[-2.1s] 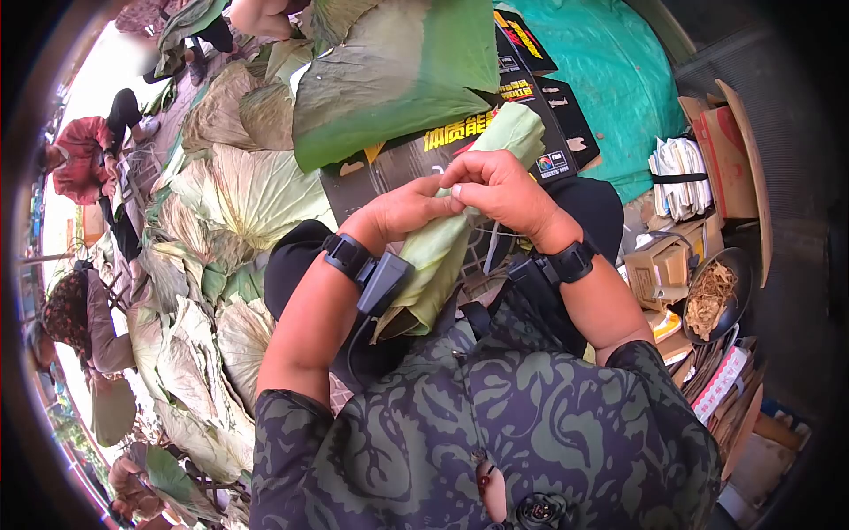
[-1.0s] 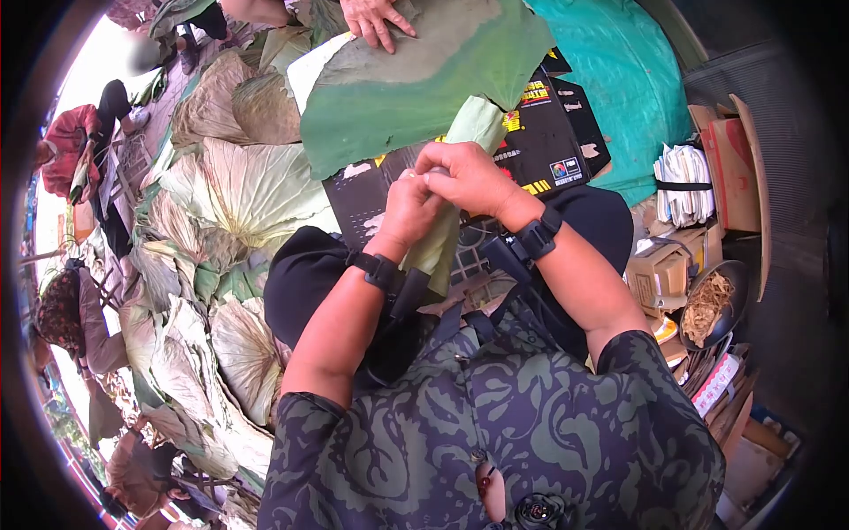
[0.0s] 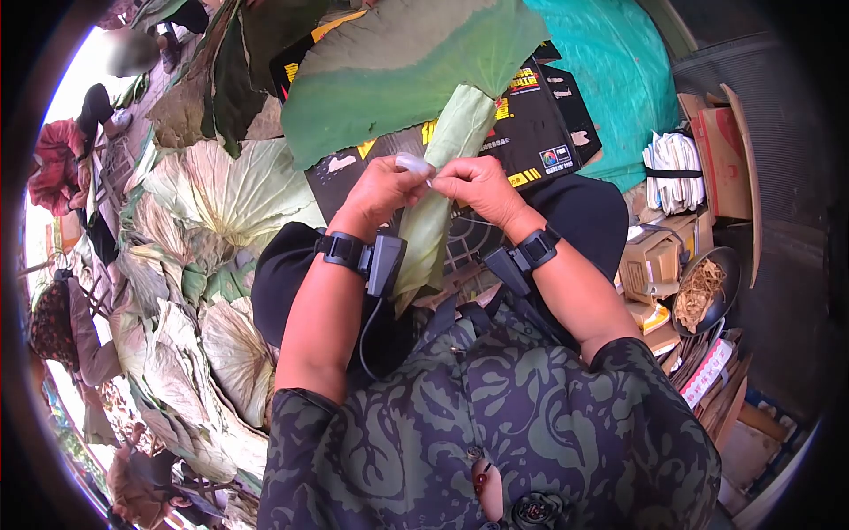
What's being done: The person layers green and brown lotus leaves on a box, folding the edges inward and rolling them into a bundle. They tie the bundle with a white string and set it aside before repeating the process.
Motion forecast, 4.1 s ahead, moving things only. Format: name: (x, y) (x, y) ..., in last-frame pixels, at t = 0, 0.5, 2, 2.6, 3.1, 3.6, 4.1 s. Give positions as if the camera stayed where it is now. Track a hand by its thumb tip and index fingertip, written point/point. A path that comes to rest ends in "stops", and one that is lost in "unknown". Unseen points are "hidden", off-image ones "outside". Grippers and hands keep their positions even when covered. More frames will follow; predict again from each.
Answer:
rolled pale green lotus leaf bundle: (439, 189) (439, 187) (434, 192) (435, 191) (431, 184) (430, 185) (445, 162)
white string: (418, 168) (429, 207) (434, 168) (432, 186) (427, 189) (427, 167) (435, 158)
left hand: (429, 168)/(431, 172) (428, 172)/(430, 164) (428, 175)/(427, 174) (427, 184)/(418, 180) (412, 162)/(408, 159) (410, 175)/(408, 171) (435, 169)/(428, 156)
right hand: (436, 181)/(436, 186) (444, 178)/(431, 178) (448, 169)/(440, 147) (443, 165)/(438, 155) (424, 163)/(416, 155) (453, 164)/(454, 159) (444, 251)/(447, 197)

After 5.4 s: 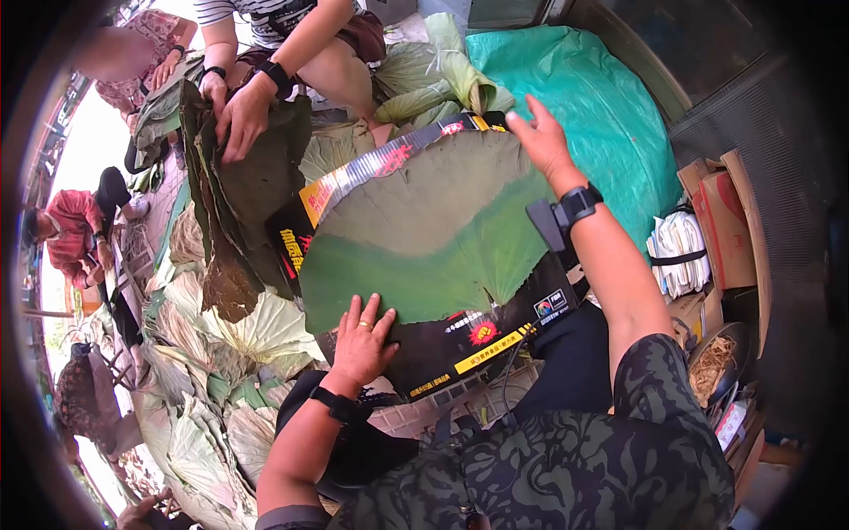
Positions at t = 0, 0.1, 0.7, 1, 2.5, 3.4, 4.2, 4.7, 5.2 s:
large green lotus leaf: (424, 236) (431, 241) (436, 279) (415, 288) (420, 307) (419, 296) (328, 339) (328, 339) (326, 357)
small gray-brown lotus leaf: hidden hidden hidden hidden (420, 267) (426, 273) (410, 295) (420, 288) hidden
green and brown lotus leaf with pale underside: hidden hidden hidden hidden hidden hidden (327, 161) (291, 131) (380, 248)
left hand: (394, 346)/(392, 311) (390, 349)/(387, 316) (415, 380)/(407, 338) (405, 355)/(389, 321) (437, 344)/(433, 319) (421, 361)/(407, 327) (411, 363)/(398, 327) (416, 365)/(405, 329) (415, 366)/(406, 331)
right hand: (506, 117)/(529, 97) (487, 209)/(500, 169) (478, 305)/(483, 263) (438, 275)/(455, 231) (499, 298)/(481, 295) (453, 299)/(449, 259) (397, 100)/(402, 102) (324, 70)/(320, 43) (468, 370)/(451, 360)

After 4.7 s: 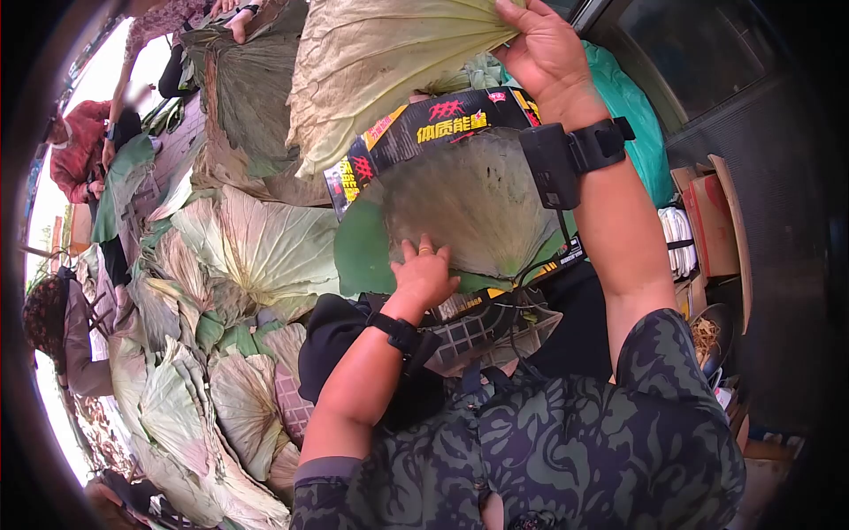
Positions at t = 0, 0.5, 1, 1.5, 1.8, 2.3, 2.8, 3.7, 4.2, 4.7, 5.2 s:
large green lotus leaf: (369, 252) (363, 269) (372, 263) (373, 266) (373, 265) (370, 266) (367, 269) (367, 275) (388, 270) (578, 194) (492, 202)
green and brown lotus leaf with pale underside: (385, 56) (442, 164) (447, 185) (449, 197) (445, 193) (448, 199) (447, 220) (343, 194) (343, 194) (341, 185) (339, 187)
wrinkled brown lotus leaf: hidden hidden hidden hidden (312, 70) (312, 70) (433, 117) (455, 195) (460, 189) (457, 189) (411, 191)
left hand: (454, 283)/(445, 249) (452, 285)/(445, 252) (471, 266)/(466, 257) (477, 280)/(476, 245) (469, 283)/(469, 251) (470, 282)/(467, 251) (467, 284)/(466, 253) (466, 286)/(465, 256) (481, 262)/(476, 233) (495, 243)/(498, 203) (499, 243)/(498, 216)
right hand: outside (520, 266)/(509, 251) (522, 266)/(511, 253) (524, 285)/(517, 270) (492, 232)/(493, 200) (481, 228)/(482, 195) (495, 67)/(494, 72) (523, 235)/(518, 234) (528, 239)/(525, 229) (560, 211)/(559, 213) (527, 237)/(521, 210)

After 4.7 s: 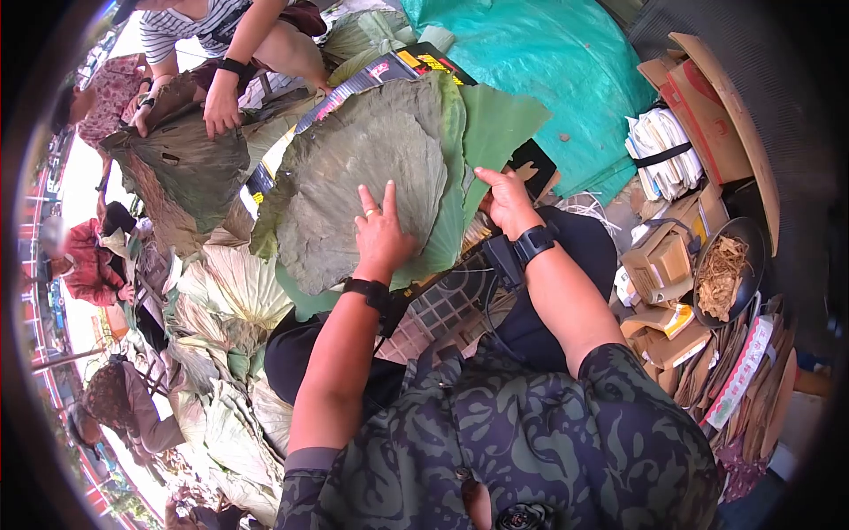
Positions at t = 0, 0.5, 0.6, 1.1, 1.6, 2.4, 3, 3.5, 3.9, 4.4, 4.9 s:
large green lotus leaf: (491, 139) (394, 187) (393, 186) (389, 196) (387, 210) (388, 226) (385, 219) (370, 224) (367, 202) (371, 198) (376, 194)
green and brown lotus leaf with pale underside: (269, 223) (272, 223) (272, 224) (267, 231) (273, 225) (272, 217) (275, 212) (275, 198) hidden hidden hidden
wrinkled brown lotus leaf: (361, 185) (322, 205) (323, 208) (319, 213) (324, 212) (327, 219) (339, 211) (331, 207) hidden hidden hidden
left hand: (406, 230)/(394, 188) (417, 226)/(412, 196) (419, 232)/(415, 206) (408, 233)/(393, 204) (411, 239)/(396, 216) (321, 296)/(329, 299) (292, 307)/(292, 308) (276, 285)/(298, 260) (354, 224)/(323, 212) (369, 220)/(336, 210) (372, 202)/(340, 170)
right hand: (476, 167)/(480, 168) (442, 211)/(425, 185) (438, 221)/(426, 188) (432, 232)/(426, 188) (392, 174)/(389, 142) (388, 227)/(377, 194) unknown

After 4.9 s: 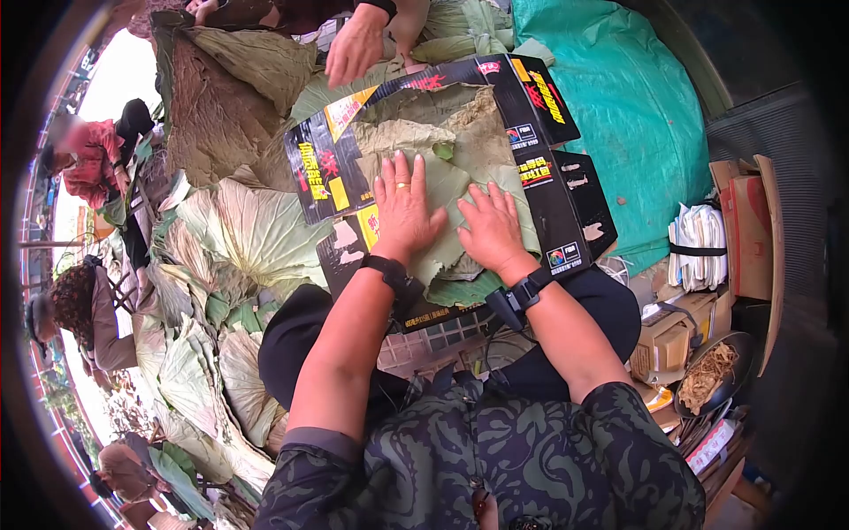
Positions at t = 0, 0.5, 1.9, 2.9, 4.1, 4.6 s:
large green lotus leaf: (448, 199) (447, 200) (430, 195) (426, 207) (430, 214) (402, 259)
left hand: (439, 204)/(419, 158) (452, 200)/(427, 158) (443, 194)/(435, 162) (416, 181)/(412, 149) (429, 216)/(444, 209) (392, 242)/(408, 240)
right hand: (462, 228)/(463, 203) (446, 168)/(448, 157) (435, 240)/(434, 197) (427, 206)/(429, 168) (424, 238)/(424, 194) (445, 341)/(444, 315)

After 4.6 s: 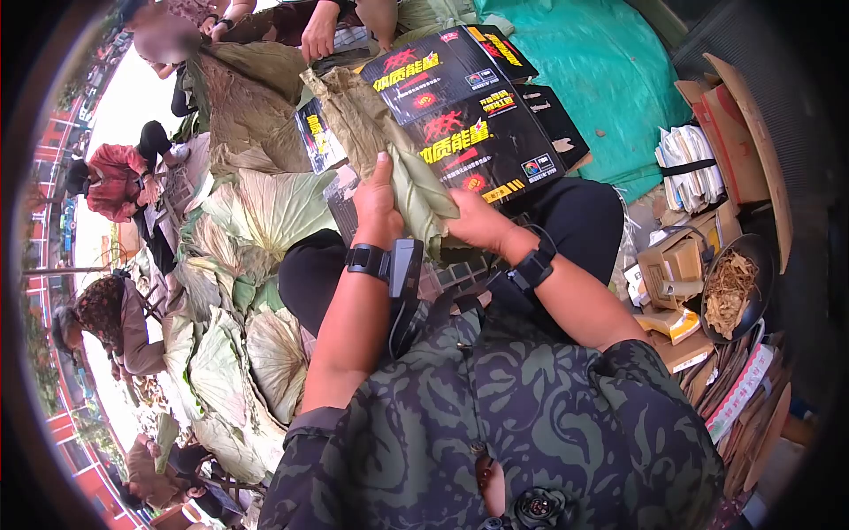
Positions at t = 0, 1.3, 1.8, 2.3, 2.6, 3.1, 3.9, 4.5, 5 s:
large green lotus leaf: (387, 162) (409, 154) (395, 160) (408, 155) (415, 153) (419, 147) (481, 133) (414, 171) (408, 172)
white string: hidden hidden hidden hidden hidden (549, 242) (542, 148) (423, 166) (414, 169)
left hand: (379, 151)/(393, 154) (389, 139)/(411, 135) (375, 138)/(393, 139) (396, 137)/(403, 143) (407, 137)/(413, 142) (412, 144)/(418, 150) (481, 149)/(492, 137) (417, 172)/(409, 163) (398, 167)/(398, 162)
right hand: (432, 223)/(431, 208) (596, 197)/(597, 176) (598, 250)/(599, 246) (554, 243)/(554, 240) (564, 247)/(565, 248) (562, 251)/(561, 253) (568, 155)/(560, 149) (428, 174)/(425, 170) (421, 174)/(417, 171)

